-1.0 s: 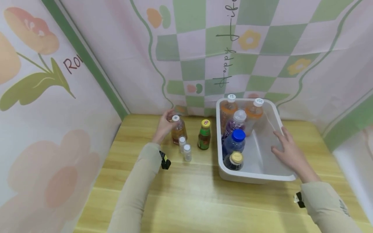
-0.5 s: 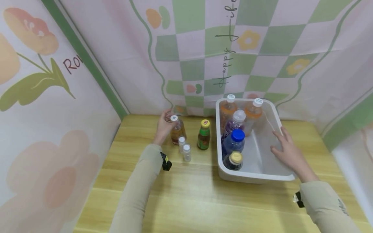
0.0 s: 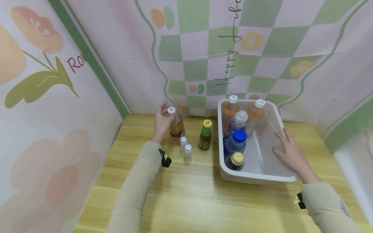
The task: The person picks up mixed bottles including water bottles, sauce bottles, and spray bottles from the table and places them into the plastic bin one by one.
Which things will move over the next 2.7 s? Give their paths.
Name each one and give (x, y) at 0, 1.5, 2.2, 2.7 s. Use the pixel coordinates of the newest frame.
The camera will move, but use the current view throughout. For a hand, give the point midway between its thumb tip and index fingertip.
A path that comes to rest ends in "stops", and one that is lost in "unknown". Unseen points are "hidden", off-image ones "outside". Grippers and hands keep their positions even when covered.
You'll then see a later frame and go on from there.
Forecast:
amber tea bottle with red label and white cap: (175, 126) (185, 103) (217, 100) (240, 100)
left hand: (179, 108) (193, 76) (230, 68) (260, 66)

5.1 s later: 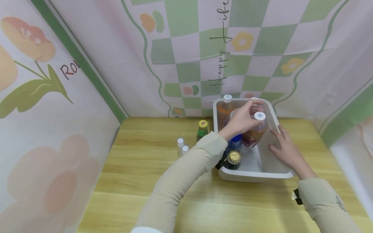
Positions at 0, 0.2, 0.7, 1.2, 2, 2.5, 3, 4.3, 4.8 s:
amber tea bottle with red label and white cap: (254, 132) (254, 133) (253, 136) stops
left hand: (271, 112) (271, 113) (268, 116) (270, 120) (270, 123) (267, 123) (266, 124) (268, 121) (270, 119)

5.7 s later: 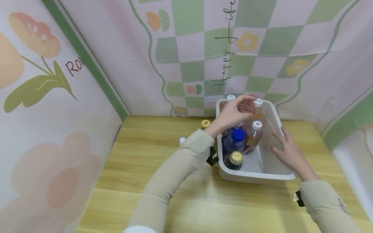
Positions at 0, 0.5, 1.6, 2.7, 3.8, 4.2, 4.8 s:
green-labelled sauce bottle with yellow cap: (205, 127) (205, 127) (205, 127) (205, 127) (203, 135) (201, 134) (198, 122)
left hand: (262, 107) (237, 102) (212, 112) (214, 121) (215, 121) (211, 118) (208, 102)

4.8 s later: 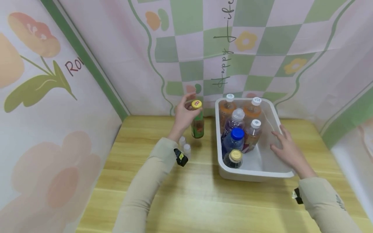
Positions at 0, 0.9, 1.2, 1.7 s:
green-labelled sauce bottle with yellow cap: (198, 120) (209, 111) (216, 107) (232, 105)
left hand: (207, 101) (221, 85) (229, 79) (249, 73)

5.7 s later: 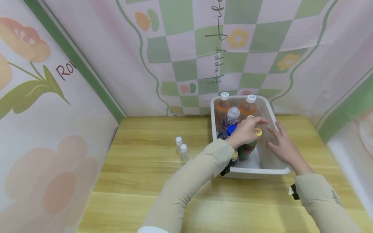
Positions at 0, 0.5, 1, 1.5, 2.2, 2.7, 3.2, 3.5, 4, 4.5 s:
left hand: (270, 129) (270, 130) (270, 132) (269, 132) (275, 130) (276, 126) (262, 120) (242, 114) (207, 111) (191, 120)

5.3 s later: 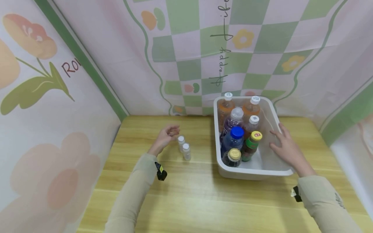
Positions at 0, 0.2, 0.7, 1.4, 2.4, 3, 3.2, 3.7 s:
small clear bottle with white cap: (181, 144) (181, 144) (181, 144) (182, 144) (177, 131) (185, 119) (190, 116) (208, 110)
left hand: (186, 132) (186, 134) (189, 136) (191, 135) (180, 119) (188, 104) (194, 100) (213, 91)

